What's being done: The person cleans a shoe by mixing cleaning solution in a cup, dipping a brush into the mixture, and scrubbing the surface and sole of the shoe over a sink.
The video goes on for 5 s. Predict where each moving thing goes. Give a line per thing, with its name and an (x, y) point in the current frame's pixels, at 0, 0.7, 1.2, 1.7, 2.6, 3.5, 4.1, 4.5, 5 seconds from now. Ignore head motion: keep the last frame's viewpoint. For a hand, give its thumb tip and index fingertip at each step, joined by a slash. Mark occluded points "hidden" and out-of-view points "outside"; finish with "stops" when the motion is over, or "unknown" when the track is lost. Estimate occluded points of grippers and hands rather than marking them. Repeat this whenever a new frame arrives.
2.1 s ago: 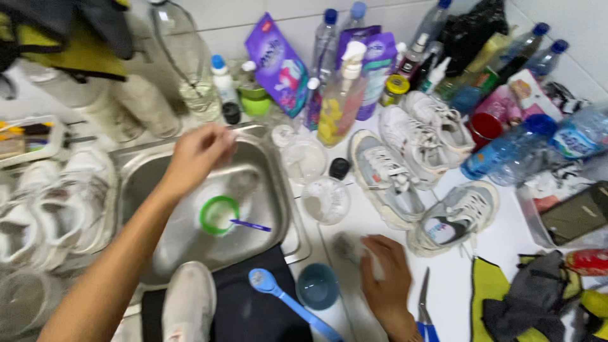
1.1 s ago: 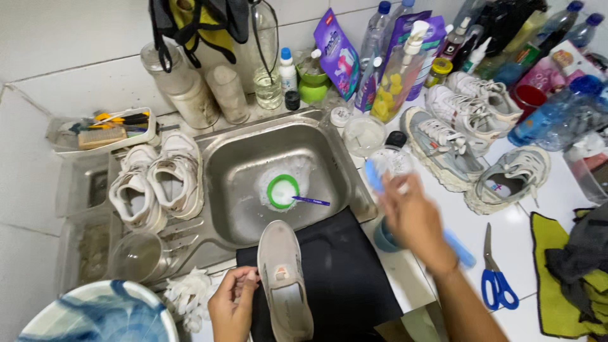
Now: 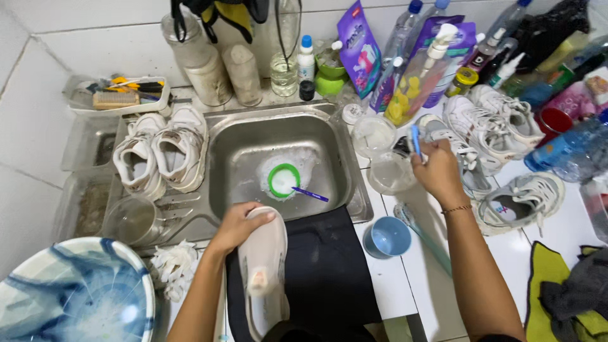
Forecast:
beige slip-on shoe: (263, 271) (278, 246) (297, 247) (298, 245) (267, 264) (264, 280) (262, 285) (259, 287) (257, 295)
blue long-handled scrub brush: (423, 157) (415, 172) (354, 180) (338, 162) (328, 184) (300, 223) (313, 224) (317, 230) (316, 236)
left hand: (275, 217)/(271, 214) (280, 233)/(269, 209) (294, 236)/(286, 208) (286, 233)/(281, 217) (259, 262)/(251, 236) (246, 282)/(241, 258) (249, 286)/(243, 268) (244, 287)/(243, 276) (262, 290)/(206, 260)
right hand: (413, 160)/(416, 151) (379, 151)/(375, 178) (302, 183)/(314, 204) (287, 187)/(311, 209) (291, 190)/(310, 204) (263, 228)/(276, 242) (263, 242)/(289, 252) (268, 260)/(285, 268) (266, 251)/(295, 264)

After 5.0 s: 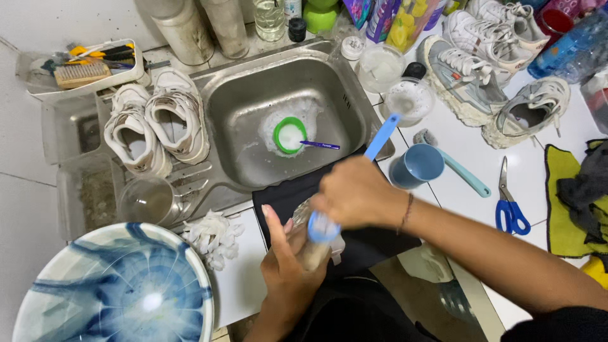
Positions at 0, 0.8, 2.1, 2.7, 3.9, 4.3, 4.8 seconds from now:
beige slip-on shoe: (315, 242) (289, 253) (297, 248) (298, 238) (300, 252) (312, 233) (341, 217)
blue long-handled scrub brush: (357, 175) (324, 197) (362, 200) (452, 207) (293, 193) (451, 142) (466, 107)
blue plastic cup: (417, 166) (417, 166) (417, 166) (416, 164) (236, 245) stops
left hand: (328, 233)/(268, 214) (286, 253)/(274, 238) (300, 277)/(288, 274) (279, 264)/(266, 265) (302, 284)/(292, 274) (293, 273)/(280, 252) (339, 247)/(319, 233)
right hand: (315, 198)/(346, 205) (290, 210)/(300, 216) (324, 198)/(340, 215) (410, 182)/(415, 179) (262, 215)/(242, 217) (410, 119)/(410, 117) (430, 100)/(423, 97)

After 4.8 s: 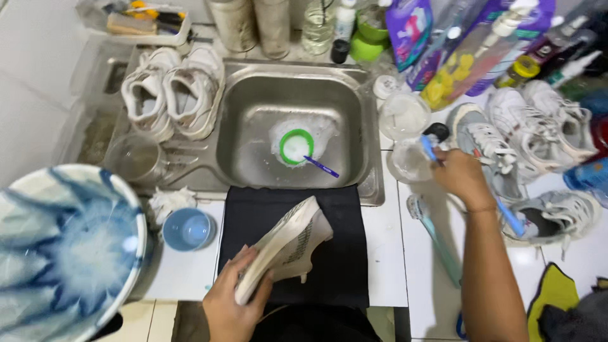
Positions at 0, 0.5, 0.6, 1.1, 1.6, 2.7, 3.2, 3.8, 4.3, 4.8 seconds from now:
beige slip-on shoe: (286, 245) (292, 252) (293, 254) (280, 254) (279, 259) (303, 259) (276, 209) (244, 235) (241, 257) (245, 264)
blue long-handled scrub brush: (471, 185) (371, 201) (364, 197) (356, 214) (359, 203) (324, 276) (350, 231) (338, 276) (332, 281) (342, 275)
left hand: (271, 274)/(257, 252) (270, 284)/(268, 267) (272, 287)/(272, 270) (261, 304)/(265, 280) (255, 306)/(264, 284) (278, 249)/(265, 202) (250, 239)/(231, 165) (250, 262)/(211, 210) (241, 285)/(220, 264) (245, 293)/(224, 276)
right hand: (437, 165)/(433, 158) (334, 190)/(345, 210) (321, 195)/(338, 210) (317, 206)/(331, 226) (319, 198)/(336, 219) (316, 262)/(318, 256) (318, 220)/(325, 215) (314, 243)/(320, 216) (291, 261)/(289, 230) (297, 264)/(291, 234)

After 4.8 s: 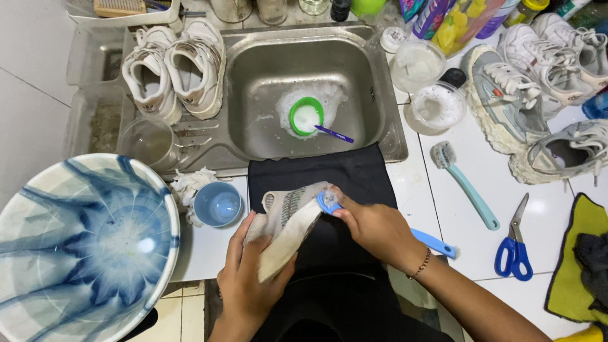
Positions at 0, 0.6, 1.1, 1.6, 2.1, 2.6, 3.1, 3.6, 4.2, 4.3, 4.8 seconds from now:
beige slip-on shoe: (288, 224) (290, 228) (285, 227) (289, 227) (288, 227) (293, 224) (294, 224) (298, 220) (298, 219) (299, 211) (295, 213)
blue long-handled scrub brush: (385, 225) (365, 173) (337, 175) (341, 174) (349, 173) (355, 176) (354, 181) (343, 190) (347, 190) (338, 206) (355, 207)
left hand: (293, 253)/(270, 238) (291, 267)/(277, 241) (287, 260)/(277, 232) (288, 261)/(283, 232) (293, 262)/(282, 235) (294, 257)/(282, 232) (296, 259)/(280, 235) (300, 251)/(288, 238) (301, 248)/(288, 234) (292, 242)/(289, 230) (295, 244)/(275, 231)
right hand: (336, 221)/(326, 193) (323, 193)/(344, 200) (310, 195)/(329, 199) (317, 187)/(331, 198) (321, 190)/(337, 201) (322, 193)/(343, 204) (317, 191)/(337, 202) (311, 195)/(332, 208) (311, 200)/(328, 210) (302, 209)/(323, 222) (315, 210)/(326, 217)

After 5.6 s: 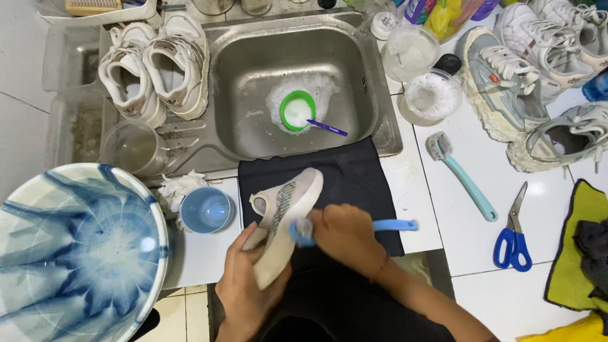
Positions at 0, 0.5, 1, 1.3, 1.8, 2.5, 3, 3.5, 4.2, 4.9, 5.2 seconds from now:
beige slip-on shoe: (284, 219) (283, 221) (283, 221) (285, 219) (287, 218) (287, 219) (288, 216) (287, 220) (286, 198) (300, 201) (295, 198)
blue long-handled scrub brush: (353, 228) (345, 241) (343, 244) (345, 240) (352, 239) (361, 210) (347, 228) (339, 247) (424, 186) (372, 225) (340, 256)
left hand: (287, 257)/(266, 249) (288, 263)/(268, 246) (287, 256)/(267, 247) (289, 258)/(266, 249) (294, 253)/(271, 238) (286, 260)/(270, 245) (287, 257)/(272, 248) (288, 260)/(267, 248) (278, 248)/(234, 249) (292, 246)/(260, 244) (290, 243)/(253, 244)
right hand: (314, 214)/(330, 232) (311, 225)/(320, 238) (311, 225)/(322, 234) (309, 219)/(325, 239) (314, 222)/(331, 240) (320, 207)/(330, 220) (314, 221)/(326, 233) (305, 227)/(318, 239) (411, 147)/(410, 176) (362, 205)/(331, 209) (325, 244)/(298, 226)

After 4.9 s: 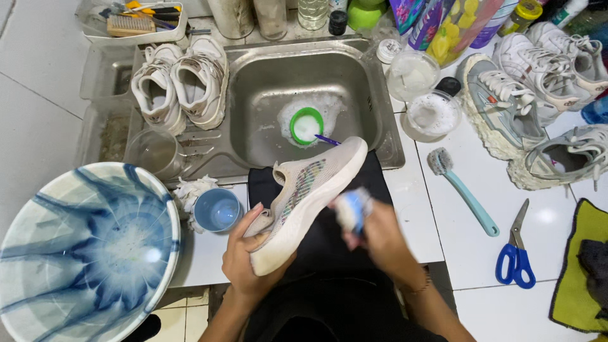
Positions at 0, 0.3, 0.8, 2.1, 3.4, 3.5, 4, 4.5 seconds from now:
beige slip-on shoe: (304, 199) (300, 196) (300, 202) (302, 211) (302, 185) (300, 183) (300, 177) (300, 177)
blue long-handled scrub brush: (371, 223) (339, 249) (379, 212) (410, 207) (482, 114) (462, 141) (334, 205) (334, 219)
left hand: (295, 242)/(265, 236) (293, 238)/(259, 236) (298, 242)/(273, 232) (291, 246)/(282, 224) (279, 152)/(286, 149) (283, 145)/(292, 141) (276, 145)/(293, 139) (266, 145)/(293, 142)
right hand: (361, 204)/(332, 209) (326, 236)/(301, 220) (349, 192)/(352, 201) (367, 183)/(375, 200) (470, 90)/(472, 83) (437, 107)/(445, 93) (287, 200)/(293, 173) (293, 208)/(297, 181)

